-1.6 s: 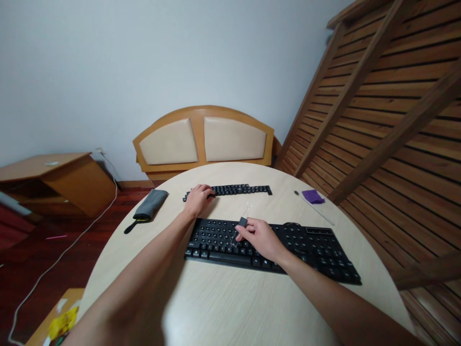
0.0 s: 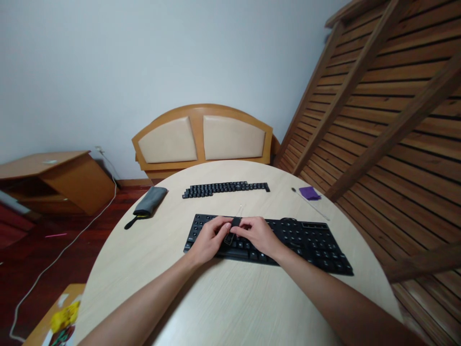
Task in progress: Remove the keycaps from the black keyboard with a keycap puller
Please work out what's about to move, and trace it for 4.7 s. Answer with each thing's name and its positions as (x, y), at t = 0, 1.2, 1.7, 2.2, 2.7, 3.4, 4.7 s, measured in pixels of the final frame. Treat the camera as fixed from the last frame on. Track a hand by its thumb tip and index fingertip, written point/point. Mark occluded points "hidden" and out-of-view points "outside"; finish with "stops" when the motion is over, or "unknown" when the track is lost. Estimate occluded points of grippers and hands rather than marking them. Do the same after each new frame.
black keyboard: (265, 243) (252, 241) (251, 240) (248, 236) stops
wire keycap puller with black handle: (236, 222) (214, 218) (212, 216) (212, 215) (217, 218) stops
left hand: (231, 224)/(237, 224) (219, 222)/(213, 220) (214, 219)/(211, 214) (214, 216)/(212, 213) (217, 221)/(219, 221) (221, 225)/(220, 229) (221, 222)/(222, 230)
right hand: (230, 229)/(236, 237) (232, 244)/(227, 232) (230, 244)/(225, 232) (229, 224)/(227, 225) (232, 224)/(227, 227) (227, 239)/(226, 235) (231, 235)/(227, 228)

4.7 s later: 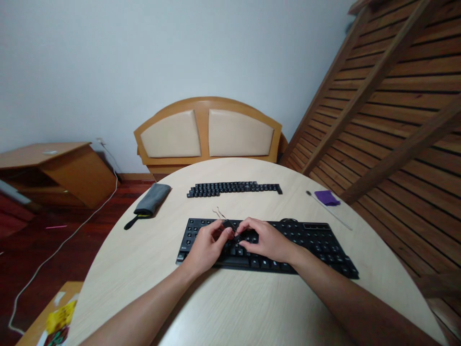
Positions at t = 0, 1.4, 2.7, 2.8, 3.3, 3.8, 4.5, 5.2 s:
black keyboard: (263, 246) (263, 246) (263, 246) (263, 246) (263, 246) (261, 245) (254, 246) (254, 244)
black keycap: hidden (238, 233) (222, 193) stops
right hand: (242, 242)/(238, 234) (240, 233)/(237, 229) (224, 194)/(222, 192) (224, 195)/(222, 192) (224, 195)/(221, 192) (238, 216)/(236, 210) (237, 259)/(234, 237) (239, 247)/(235, 240)

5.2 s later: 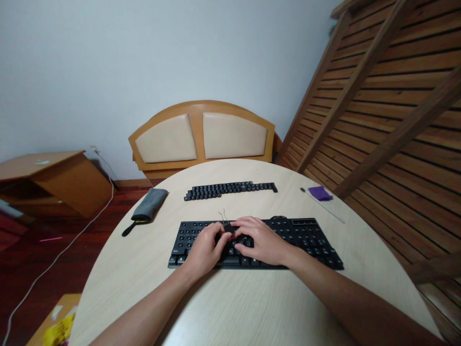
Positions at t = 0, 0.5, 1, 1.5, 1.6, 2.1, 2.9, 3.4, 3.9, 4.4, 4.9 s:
black keycap: hidden hidden hidden hidden hidden hidden (241, 221) (227, 188) (225, 194) stops
right hand: (237, 247)/(233, 240) (236, 245)/(235, 243) (236, 247)/(236, 241) (237, 247)/(236, 240) (237, 246)/(235, 237) (234, 245)/(231, 240) (240, 223)/(235, 215) (226, 187)/(223, 184) (227, 196)/(224, 194) stops

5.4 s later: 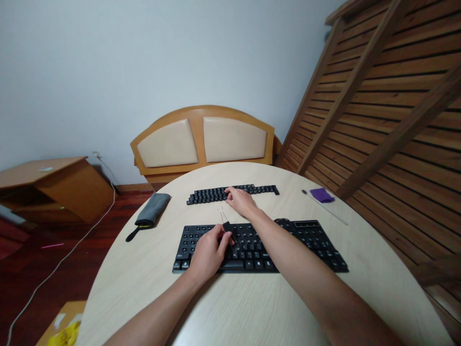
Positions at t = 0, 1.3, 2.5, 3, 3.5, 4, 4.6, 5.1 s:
black keyboard: (255, 247) (245, 246) stops
left hand: (230, 232)/(230, 241) (229, 232)/(229, 241) (232, 241)/(230, 246) (229, 232)/(226, 241) stops
right hand: (229, 200)/(225, 192) (241, 233)/(232, 234) (243, 235)/(234, 240) (237, 249)/(234, 244) (238, 249)/(235, 241) (239, 242)/(235, 232) (235, 241)/(231, 238) (237, 231)/(234, 228)

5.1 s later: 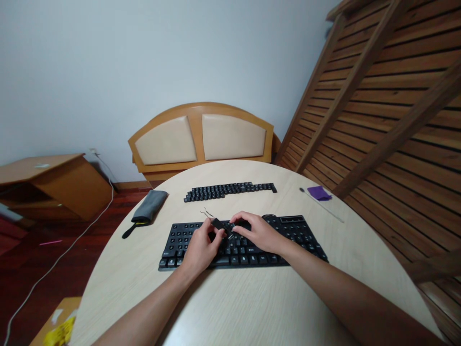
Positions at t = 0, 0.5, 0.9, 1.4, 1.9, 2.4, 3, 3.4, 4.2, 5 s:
wire keycap puller with black handle: (217, 223) (217, 224) (218, 225) (218, 225) (218, 224) (218, 225) (218, 225) (218, 225) (218, 224) (226, 229)
black keycap: (232, 226) (234, 222) (235, 219) (229, 187) (228, 195) stops
left hand: (223, 229)/(221, 231) (221, 226)/(224, 234) (222, 227)/(225, 235) (222, 227)/(225, 235) (222, 227)/(224, 236) (221, 228)/(223, 236) (222, 228)/(224, 236) (221, 228)/(224, 236) (223, 227)/(224, 236) (228, 235)/(229, 241)
right hand: (234, 228)/(231, 225) (235, 226)/(230, 222) (237, 221)/(232, 217) (230, 187)/(228, 185) (229, 196)/(227, 194) (229, 197)/(226, 194) (229, 196)/(226, 193) (229, 196)/(226, 193) (240, 233)/(237, 225) (238, 252)/(234, 241)

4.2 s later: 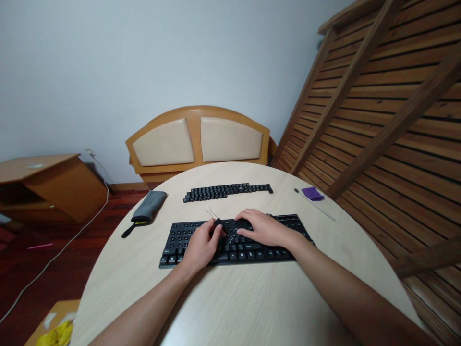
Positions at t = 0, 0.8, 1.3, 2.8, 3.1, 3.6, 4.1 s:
left hand: (222, 225)/(223, 234) (227, 233)/(228, 239) (226, 231)/(225, 240) (227, 228)/(227, 239) (228, 232)/(227, 240) (227, 229)/(227, 237) (226, 228)/(224, 236)
right hand: (238, 232)/(235, 223) (237, 249)/(232, 239) (236, 248)/(231, 242) (233, 247)/(232, 239) (232, 244)/(234, 242) (232, 245)/(232, 240) (235, 231)/(234, 231)

